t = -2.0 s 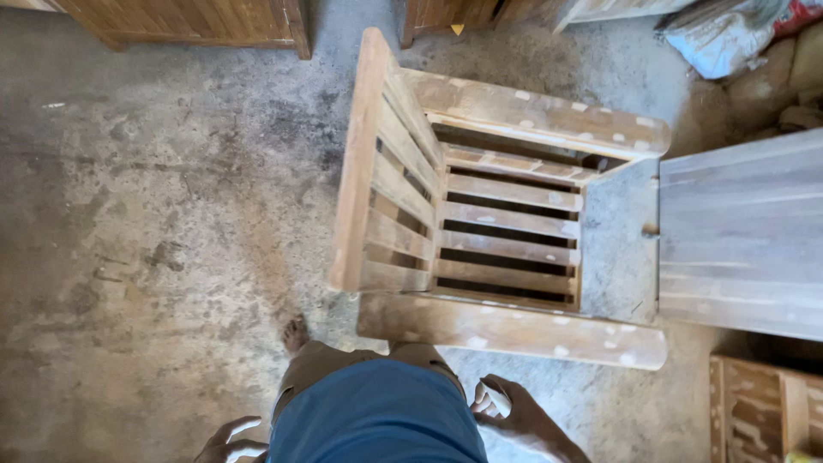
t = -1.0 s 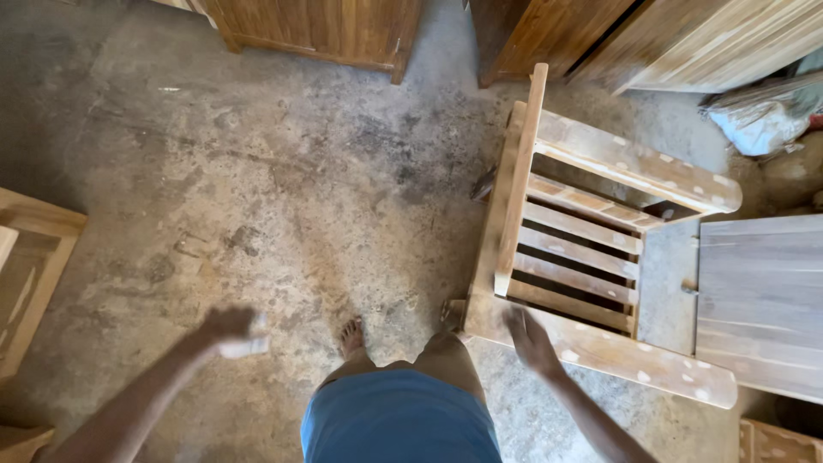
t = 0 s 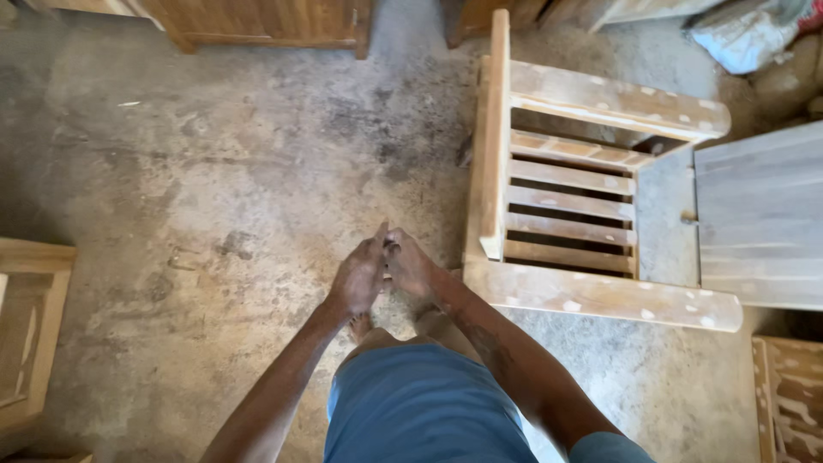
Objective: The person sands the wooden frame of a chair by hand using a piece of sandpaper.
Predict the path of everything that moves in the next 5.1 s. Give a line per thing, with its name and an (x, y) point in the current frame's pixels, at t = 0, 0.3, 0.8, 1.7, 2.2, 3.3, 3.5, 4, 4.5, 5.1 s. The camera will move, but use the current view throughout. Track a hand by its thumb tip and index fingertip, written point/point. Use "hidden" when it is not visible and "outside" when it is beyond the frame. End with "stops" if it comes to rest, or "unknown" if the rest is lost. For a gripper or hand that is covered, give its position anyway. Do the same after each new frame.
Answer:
small folded sandpaper piece: (388, 251) hidden hidden hidden hidden hidden hidden hidden (473, 36) (491, 40)
left hand: (381, 263)/(382, 219) (489, 216)/(500, 186) (512, 243)/(519, 222) (500, 105)/(514, 78) (483, 134)/(506, 107) (484, 159)/(502, 151) (498, 84)/(518, 64) (505, 49)/(524, 40) (481, 30)/(502, 10) (478, 50)/(498, 24)
right hand: (395, 230)/(367, 252) (514, 258)/(478, 256) (575, 315)/(565, 311) (380, 387)/(379, 390) (450, 356)/(450, 359) (418, 316)/(423, 320) (414, 319)/(423, 325) (513, 162)/(523, 177) (501, 169)/(495, 195) (498, 185)/(493, 209)

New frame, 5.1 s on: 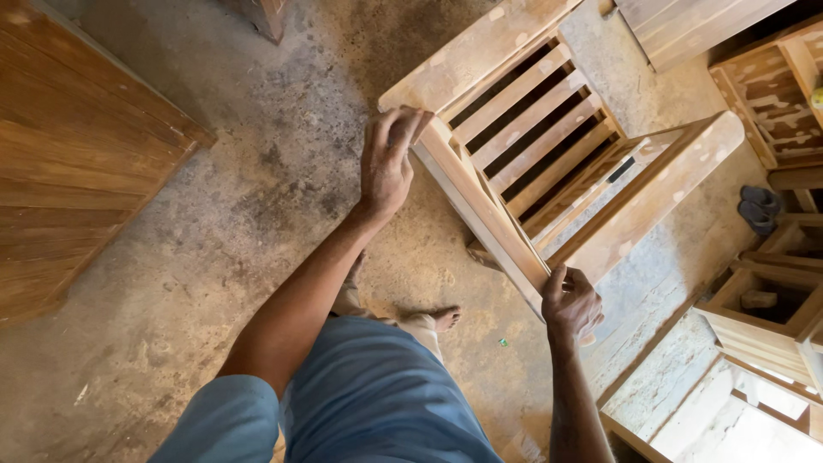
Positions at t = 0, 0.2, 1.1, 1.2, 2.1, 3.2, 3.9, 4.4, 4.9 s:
small folded sandpaper piece: (419, 126) (430, 135) hidden hidden hidden hidden (547, 252) (533, 254) (536, 244)
left hand: (407, 139)/(419, 112) (426, 157)/(429, 125) (459, 156)/(412, 128) (418, 110)/(382, 86) (398, 78)/(393, 82) (318, 104)/(328, 72) (511, 254)/(505, 250) (467, 194)/(478, 188) (456, 190)/(458, 183)
right hand: (561, 265)/(560, 274) (561, 267)/(561, 274) (539, 258)/(539, 261) (537, 259)/(537, 263) (537, 262)/(536, 267) (551, 274)/(546, 278) (563, 263)/(557, 250) (525, 262)/(537, 242) (534, 248)/(540, 234)

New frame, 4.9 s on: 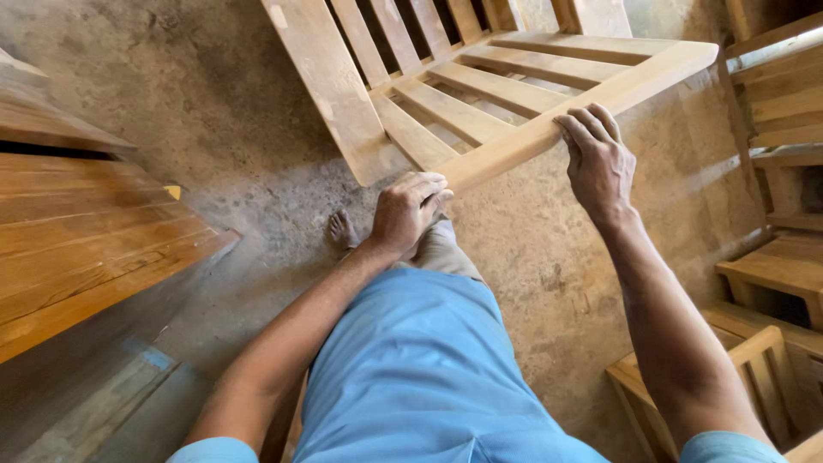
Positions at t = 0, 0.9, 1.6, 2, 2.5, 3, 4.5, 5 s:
small folded sandpaper piece: (570, 125) (532, 168) (518, 177) (451, 166) (342, 207) (310, 226) (422, 183) hidden
left hand: (449, 191)/(443, 182) (443, 188)/(450, 162) (437, 227)/(462, 180) (373, 216)/(374, 196) (311, 360)/(301, 356) (333, 367)/(325, 361) (358, 212)/(351, 189) (365, 200)/(372, 179)
right hand: (573, 128)/(563, 112) (533, 185)/(512, 166) (519, 182)/(506, 166) (455, 165)/(441, 158) (356, 206)/(328, 217) (332, 214)/(295, 240) (426, 205)/(407, 189) (415, 207)/(391, 190)

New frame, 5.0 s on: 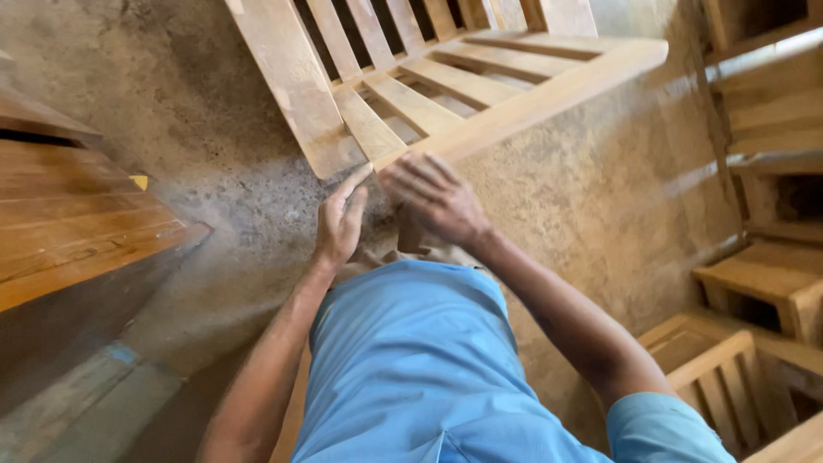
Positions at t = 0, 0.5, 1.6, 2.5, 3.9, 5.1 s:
small folded sandpaper piece: hidden hidden (682, 84) hidden hidden (652, 111)
left hand: (362, 189)/(370, 168) (417, 198)/(413, 161) (630, 62)/(614, 56) (253, 253)/(227, 239) (567, 163)/(580, 136) (423, 151)/(436, 176)
right hand: (413, 199)/(389, 180) (501, 157)/(492, 140) (700, 83)/(695, 75) (450, 166)/(413, 156) (558, 279)/(548, 284) (629, 123)/(618, 113)

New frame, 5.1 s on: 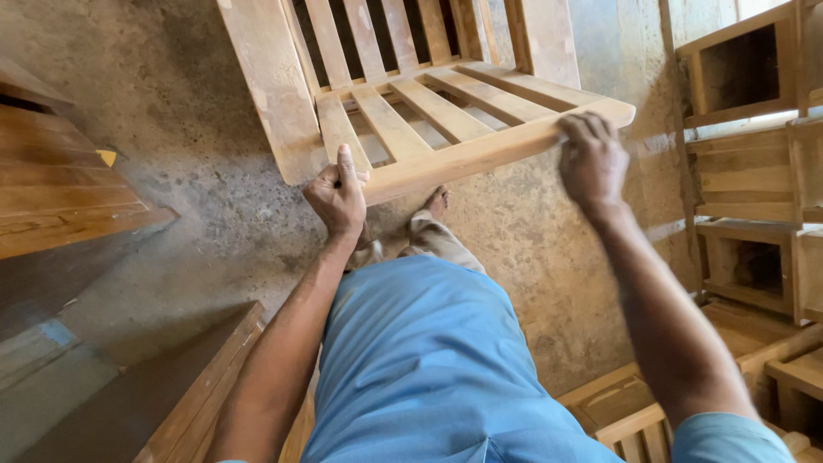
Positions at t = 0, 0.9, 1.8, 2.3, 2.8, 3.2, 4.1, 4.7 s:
small folded sandpaper piece: (575, 127) (534, 163) (454, 167) (460, 169) (466, 172) (436, 196) (530, 183) (605, 169)
left hand: (344, 151)/(361, 178) (330, 153)/(348, 158) (301, 193)/(325, 192) (281, 200)/(297, 193) (381, 210)/(376, 194) (351, 170)/(367, 191) (419, 176)/(409, 184) (481, 146)/(466, 102)
right hand: (553, 137)/(544, 127) (517, 185)/(503, 150) (451, 199)/(442, 161) (442, 207)/(435, 161) (477, 182)/(462, 171) (438, 205)/(426, 191) (528, 198)/(516, 177) (602, 181)/(594, 162)

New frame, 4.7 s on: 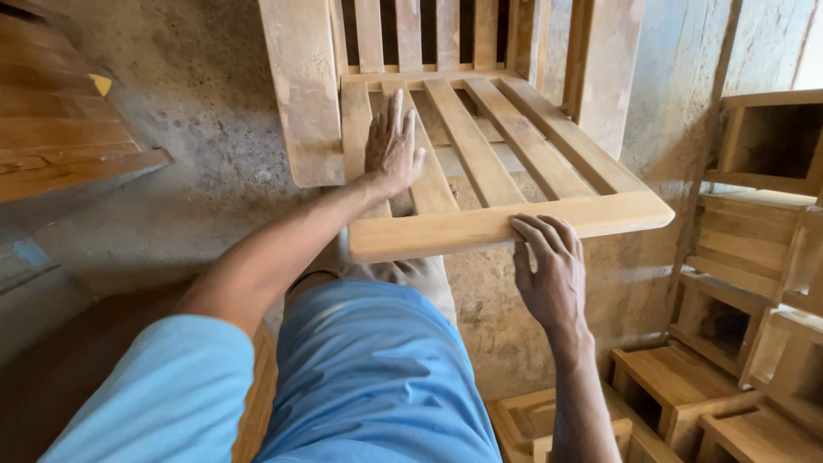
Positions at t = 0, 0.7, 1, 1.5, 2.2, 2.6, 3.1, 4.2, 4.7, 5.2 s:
small folded sandpaper piece: (525, 228) (462, 203) (396, 206) (394, 206) hidden hidden (465, 201) hidden (410, 196) (467, 187)
left hand: (417, 150)/(406, 99) (428, 147)/(421, 128) (418, 143)/(418, 135) (420, 143)/(418, 139) (419, 141)/(416, 140) (418, 141)/(415, 141) (413, 137)/(410, 140) (393, 127)/(390, 135) (393, 122)/(388, 131) (366, 122)/(369, 127)
right hand: (520, 239)/(516, 217) (476, 231)/(464, 194) (424, 238)/(407, 194) (412, 236)/(395, 192) (403, 234)/(378, 199) (414, 231)/(390, 210) (454, 217)/(437, 196) (365, 234)/(365, 187) (412, 234)/(407, 187) (478, 218)/(466, 188)

